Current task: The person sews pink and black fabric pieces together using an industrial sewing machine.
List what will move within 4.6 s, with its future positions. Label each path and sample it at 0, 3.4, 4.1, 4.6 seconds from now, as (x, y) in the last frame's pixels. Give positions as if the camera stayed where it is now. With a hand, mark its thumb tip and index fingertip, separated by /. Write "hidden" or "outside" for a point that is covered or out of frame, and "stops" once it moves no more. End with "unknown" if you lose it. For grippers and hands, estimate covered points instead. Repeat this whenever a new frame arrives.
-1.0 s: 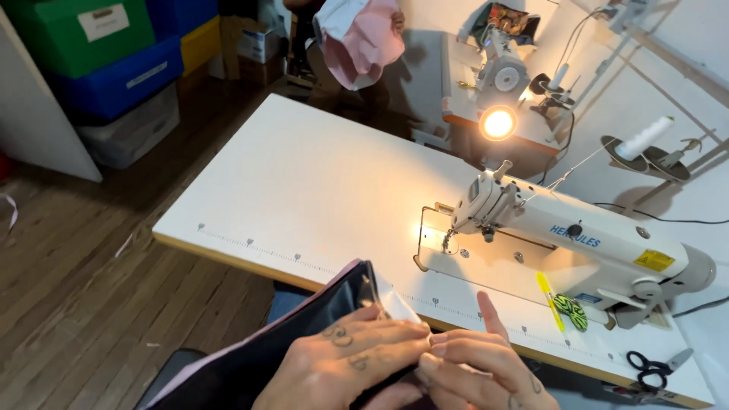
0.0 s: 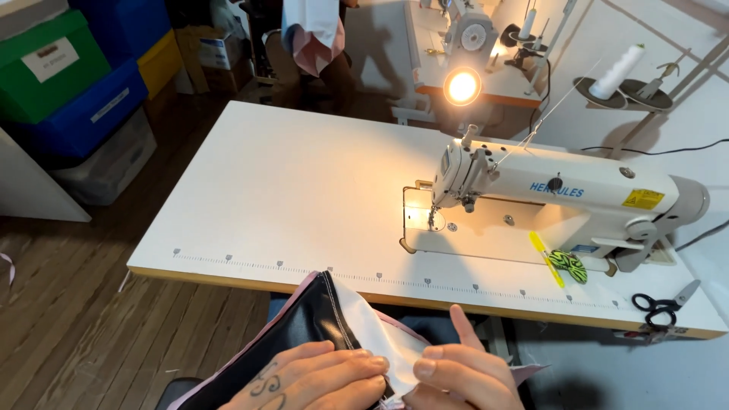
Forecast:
pink and black fabric piece: (325, 336) (332, 330) (350, 321) (371, 321)
left hand: (361, 409)/(375, 381) (361, 398)/(393, 395) (370, 363)/(364, 346) (377, 349)/(365, 337)
right hand: (406, 379)/(423, 374) (437, 361)/(415, 348) (409, 395)/(439, 386) (424, 372)/(455, 375)

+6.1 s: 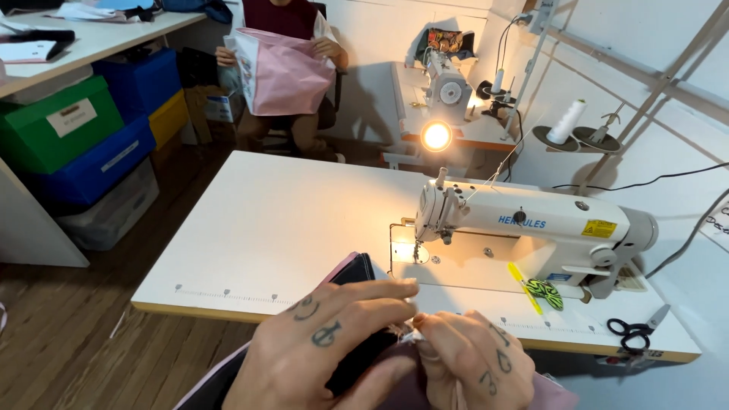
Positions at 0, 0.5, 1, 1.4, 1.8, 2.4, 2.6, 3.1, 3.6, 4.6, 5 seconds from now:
pink and black fabric piece: (370, 353) (274, 356) (373, 370) (349, 356) (356, 347) (323, 220) (325, 191) (323, 200) (330, 198) (317, 212) (319, 216)
left hand: (397, 346)/(398, 314) (397, 329)/(396, 311) (382, 323)/(380, 308) (378, 288)/(371, 272) (352, 277)/(348, 280) (445, 134)/(439, 140) (408, 244)/(407, 244) (402, 252)/(400, 249) (400, 245)/(396, 241) (401, 241)/(394, 239) (398, 247)/(391, 245)
right hand: (412, 327)/(421, 315) (422, 317)/(434, 315) (421, 307)/(421, 308) (401, 291)/(397, 296) (381, 289)/(377, 296) (400, 224)/(394, 237) (410, 257)/(407, 269) (398, 265)/(405, 268) (401, 275)/(407, 268) (406, 275)/(406, 257) (405, 281)/(406, 263)

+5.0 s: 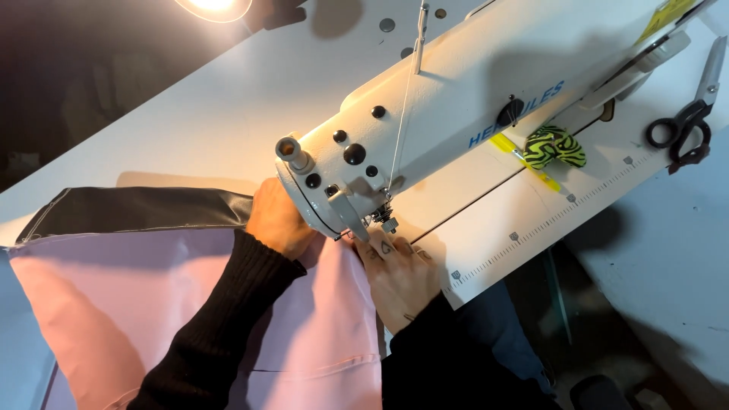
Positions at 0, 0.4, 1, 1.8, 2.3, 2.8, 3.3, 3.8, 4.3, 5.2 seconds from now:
pink and black fabric piece: (171, 302) (172, 291) (169, 293) (169, 334) (159, 379) (150, 377) (129, 342) (139, 303) (129, 337) (137, 348)
left hand: (328, 207)/(315, 208) (329, 207)/(320, 204) (326, 204)/(318, 204) (369, 314)/(355, 271) (357, 315)/(357, 283) (359, 324)/(354, 284) (338, 324)/(346, 284) (358, 315)/(356, 280) (363, 301)/(357, 273) (359, 304)/(357, 280)
right hand: (371, 262)/(355, 231) (372, 260)/(358, 234) (372, 261)/(359, 235) (372, 304)/(363, 278) (379, 325)/(367, 297) (393, 335)/(379, 313) (398, 335)/(386, 309) (503, 225)/(520, 196) (534, 164)/(585, 114) (538, 166)/(592, 114)

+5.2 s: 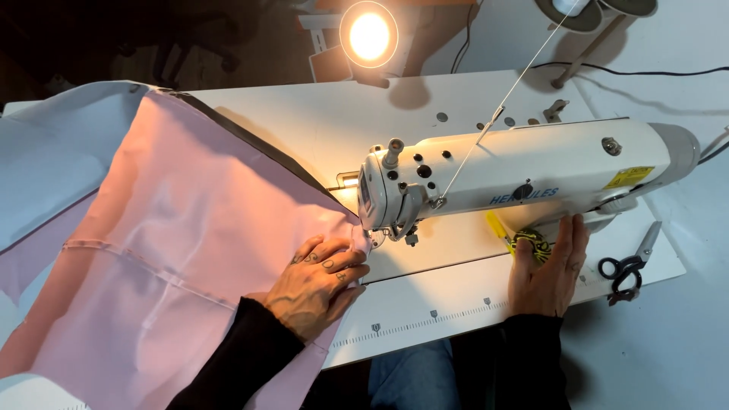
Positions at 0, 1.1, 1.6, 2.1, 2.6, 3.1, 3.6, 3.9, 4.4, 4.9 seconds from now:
pink and black fabric piece: (171, 251) (177, 265) (174, 279) (178, 275) (177, 269) (180, 284) (163, 297) (184, 276) (188, 276) (198, 291)
left hand: (358, 294)/(363, 275) (361, 291)/(366, 271) (363, 285)/(368, 267) (365, 286)/(368, 266) (353, 323)/(360, 283) (272, 397)/(271, 366) (364, 272)/(370, 257) (340, 246)/(348, 262) (338, 284)/(343, 294) outside
right hand: (522, 245)/(568, 219) (521, 244)/(568, 218) (522, 243)/(567, 219) (519, 244)/(567, 218) (464, 267)/(479, 251) (365, 264)/(369, 259) (334, 380)/(336, 373) (359, 383)/(360, 372) (422, 329)/(416, 326) (399, 292)/(382, 294)

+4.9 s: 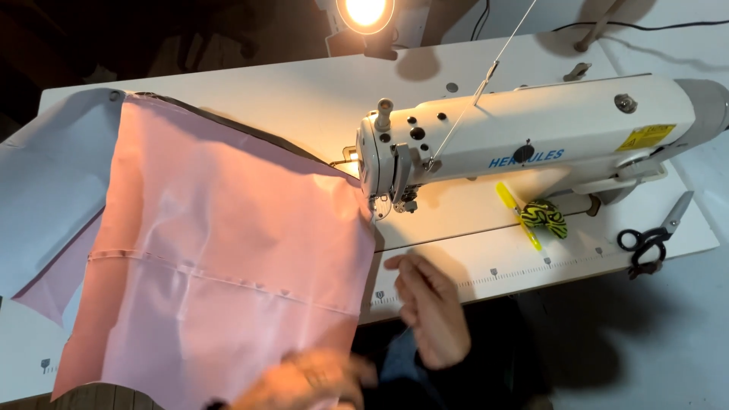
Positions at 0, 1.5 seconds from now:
left hand: (340, 390)/(341, 376) (362, 266)/(364, 240)
right hand: (405, 262)/(389, 264) (416, 216)/(411, 215)

